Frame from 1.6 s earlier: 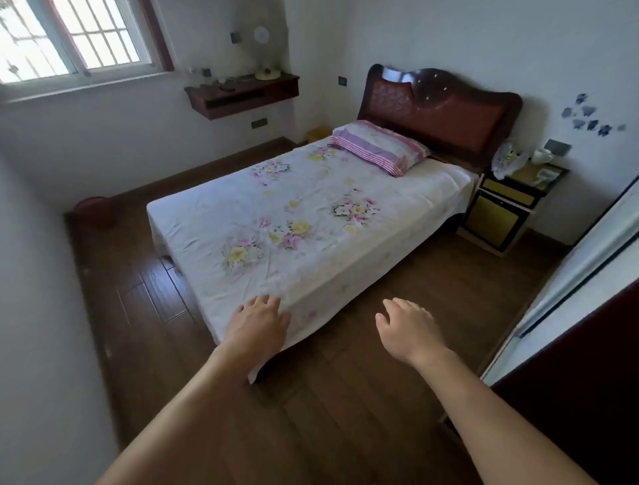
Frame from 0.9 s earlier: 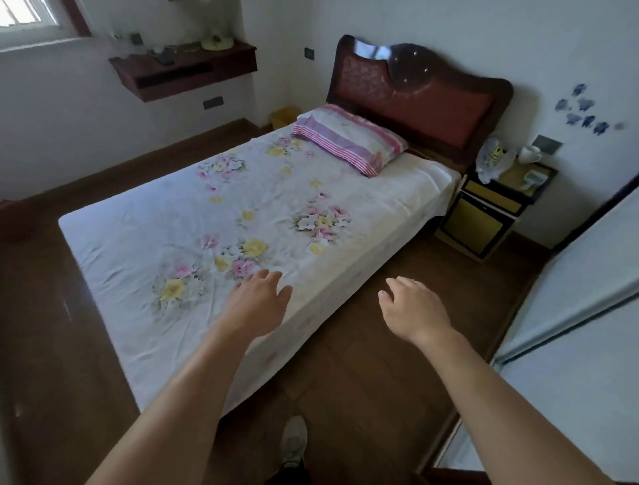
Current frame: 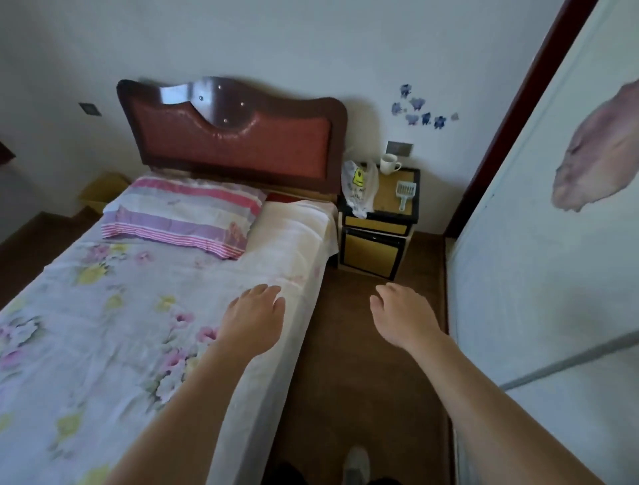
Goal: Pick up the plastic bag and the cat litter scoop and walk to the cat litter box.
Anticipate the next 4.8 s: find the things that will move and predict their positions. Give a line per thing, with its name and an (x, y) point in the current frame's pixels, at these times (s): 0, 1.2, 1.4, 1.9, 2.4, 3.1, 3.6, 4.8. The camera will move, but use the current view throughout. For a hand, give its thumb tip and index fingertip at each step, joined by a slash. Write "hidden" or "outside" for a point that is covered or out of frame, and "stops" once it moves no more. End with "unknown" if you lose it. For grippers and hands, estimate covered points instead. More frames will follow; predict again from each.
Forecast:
clear plastic bag with yellow smiley: (359, 185) (359, 185) (359, 185) (362, 183) (363, 188) (363, 159) (331, 136) outside
pale blue slotted litter scoop: (404, 193) (404, 193) (404, 193) (405, 193) (405, 194) (403, 162) (381, 124) outside
left hand: (280, 296)/(279, 285) (369, 148)/(365, 153) (369, 158)/(363, 162) (369, 187)/(356, 183) (362, 193)/(358, 191) (362, 164)/(355, 167) (334, 147)/(330, 151) outside
right hand: (374, 293)/(378, 294) (411, 153)/(413, 161) (408, 160)/(410, 168) (402, 194)/(407, 197) (399, 203)/(403, 201) (397, 168)/(396, 171) (379, 134)/(380, 137) outside

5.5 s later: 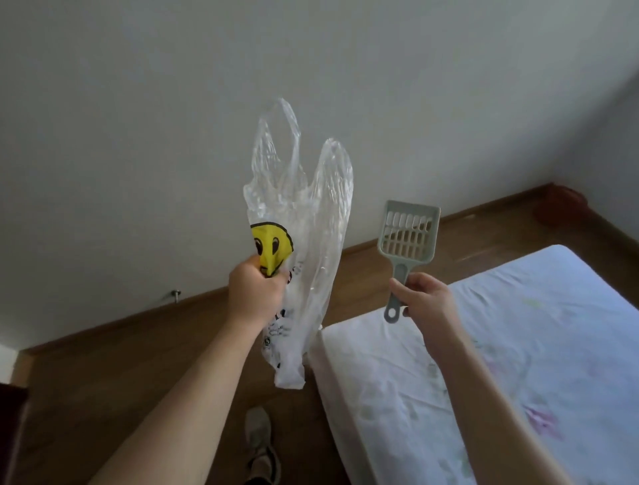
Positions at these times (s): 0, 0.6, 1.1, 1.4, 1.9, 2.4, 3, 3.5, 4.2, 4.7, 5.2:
clear plastic bag with yellow smiley: (296, 245) (339, 134) (425, 100) (472, 90) (581, 96) outside outside outside outside outside hidden
pale blue slotted litter scoop: (406, 247) (409, 160) (473, 122) (513, 108) (619, 120) outside outside outside outside hidden hidden
left hand: (283, 268)/(267, 286) (325, 146)/(309, 148) (408, 107)/(396, 108) (456, 98)/(443, 98) (560, 102)/(550, 99) outside outside outside outside outside unknown
right hand: (391, 280)/(392, 284) (386, 176)/(387, 177) (451, 134)/(453, 134) (490, 120)/(490, 123) (590, 130)/(587, 132) outside outside outside outside outside unknown

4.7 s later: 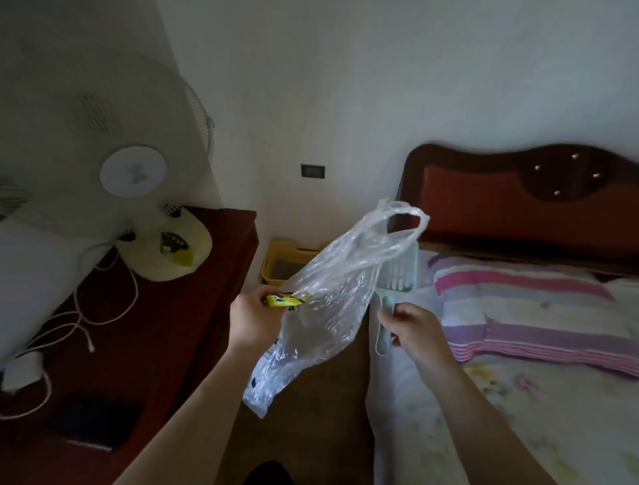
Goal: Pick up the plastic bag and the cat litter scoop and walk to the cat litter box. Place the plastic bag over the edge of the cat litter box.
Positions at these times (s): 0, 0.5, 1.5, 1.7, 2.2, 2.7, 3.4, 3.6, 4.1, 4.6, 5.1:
clear plastic bag with yellow smiley: (327, 300) (312, 198) (312, 225) (308, 241) (300, 263) (299, 266) (300, 267) (301, 265) (297, 270) (294, 275) (295, 281)
pale blue slotted litter scoop: (393, 283) (362, 187) (338, 219) (331, 236) (317, 260) (317, 265) (314, 271) stops
left hand: (287, 307)/(286, 294) (293, 208)/(286, 212) (305, 231)/(306, 233) (302, 245)/(303, 249) (296, 262)/(296, 264) (295, 264)/(296, 263) (296, 264)/(296, 263) (297, 262)/(297, 263) (293, 270)/(293, 269) (286, 266)/(280, 260) (292, 274)/(290, 271)
right hand: (378, 313)/(387, 326) (358, 218)/(358, 220) (336, 234)/(337, 235) (330, 249)/(330, 250) (317, 271)/(317, 271) (314, 276)/(315, 274) (314, 269)/(314, 268) (313, 263)/(315, 262) (307, 266)/(306, 265) (309, 270)/(309, 271) (310, 274)/(310, 274)

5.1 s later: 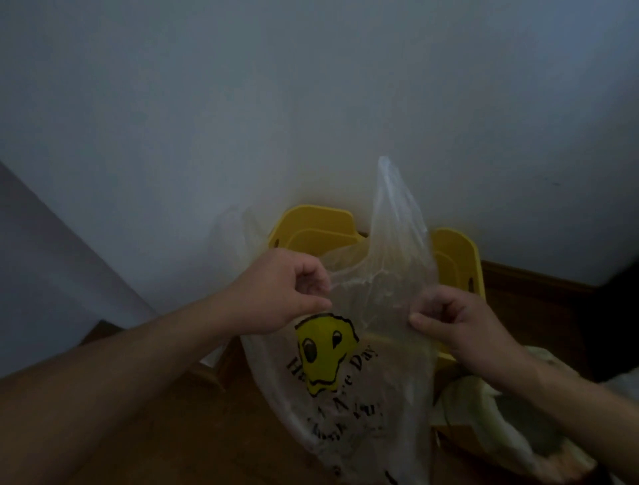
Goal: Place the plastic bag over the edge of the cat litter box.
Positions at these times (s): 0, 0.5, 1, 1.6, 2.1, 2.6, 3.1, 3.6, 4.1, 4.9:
clear plastic bag with yellow smiley: (344, 340) (340, 316) (339, 363) (316, 417) (311, 452) (302, 461) (308, 462) (310, 440) (328, 449) (312, 359)
left hand: (333, 306)/(329, 294) (313, 268)/(307, 279) (329, 334)/(327, 344) (321, 364)/(314, 305) (314, 394)/(314, 308) (321, 400)/(323, 290) (290, 470)/(340, 337) (293, 381)/(309, 300) (309, 392)/(339, 330) (310, 285)/(309, 293)
right hand: (410, 318)/(413, 319) (407, 282)/(437, 264) (313, 285)/(315, 286) (355, 379)/(345, 333) (362, 415)/(377, 391) (361, 417)/(370, 419) (346, 371)/(352, 354) (344, 366)/(362, 362) (341, 366)/(360, 353) (351, 343)/(332, 326)

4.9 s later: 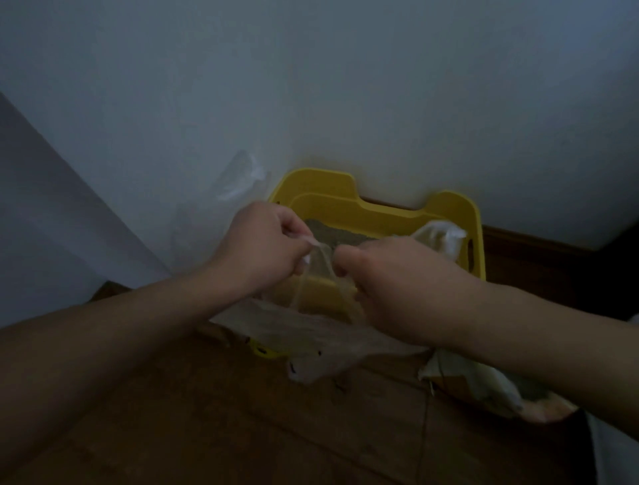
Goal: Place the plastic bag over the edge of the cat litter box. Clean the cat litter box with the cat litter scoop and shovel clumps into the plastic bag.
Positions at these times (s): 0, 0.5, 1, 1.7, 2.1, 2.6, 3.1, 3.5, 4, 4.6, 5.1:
clear plastic bag with yellow smiley: (315, 305) (319, 319) (318, 319) (316, 345) (321, 352) (327, 345) (340, 345) (342, 343) (328, 336) (331, 348) (315, 352)
pale blue slotted litter scoop: (401, 256) (401, 256) (401, 256) (401, 256) (401, 256) (401, 256) (401, 256) (401, 256) (401, 253) (387, 237) (398, 271)
left hand: (312, 237)/(312, 244) (304, 294)/(311, 259) (286, 352)/(298, 254) (290, 337)/(326, 294) (255, 313)/(288, 291) (304, 281)/(325, 272) (318, 276)/(311, 274) (328, 280)/(327, 262) (322, 289)/(315, 275) (305, 281)/(306, 279) (313, 270)/(304, 269)
right hand: (352, 288)/(333, 273) (343, 376)/(327, 281) (368, 358)/(379, 350) (391, 355)/(396, 362) (403, 383)/(399, 380) (399, 365)/(398, 366) (387, 318)/(377, 292) (382, 267)/(386, 258) (385, 283)/(398, 280) (402, 265)/(404, 253) (426, 267)/(428, 270)

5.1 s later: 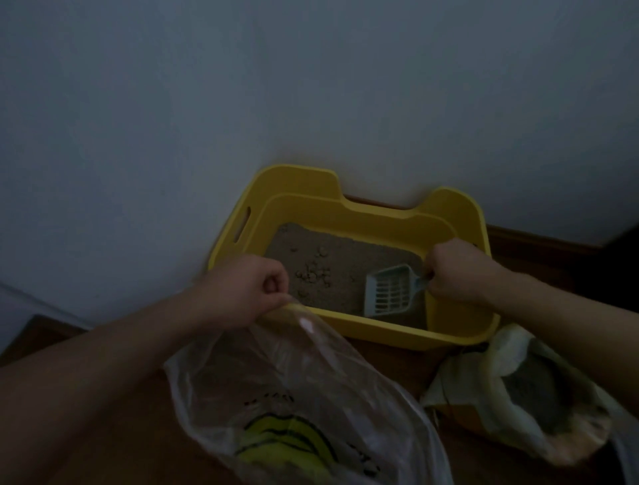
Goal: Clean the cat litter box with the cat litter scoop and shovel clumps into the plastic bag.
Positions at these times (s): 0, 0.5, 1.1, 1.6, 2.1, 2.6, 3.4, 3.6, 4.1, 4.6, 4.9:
clear plastic bag with yellow smiley: (300, 405) (328, 383) (320, 371) (317, 382) (323, 391) (319, 397) (320, 426) (319, 427) (315, 417) (321, 398) (317, 390)
pale blue slotted litter scoop: (395, 289) (353, 291) (295, 285) (312, 268) (329, 264) (336, 265) (305, 377) (305, 368) (324, 337) (385, 282) (396, 276)
left hand: (293, 296)/(282, 296) (294, 285)/(282, 290) (289, 290)/(276, 291) (286, 288)/(277, 290) (285, 290)/(278, 290) (278, 290)/(276, 293) (278, 295)/(276, 296) (279, 294)/(277, 296) (278, 298)/(276, 298) (290, 288)/(288, 290) (291, 283)/(289, 285)
right hand: (426, 282)/(428, 284) (370, 287)/(380, 293) (311, 292)/(312, 290) (342, 276)/(338, 269) (364, 275)/(361, 267) (385, 278)/(382, 267) (368, 362)/(352, 364) (364, 357)/(353, 367) (382, 332)/(372, 337) (416, 275)/(419, 279) (414, 270)/(421, 270)

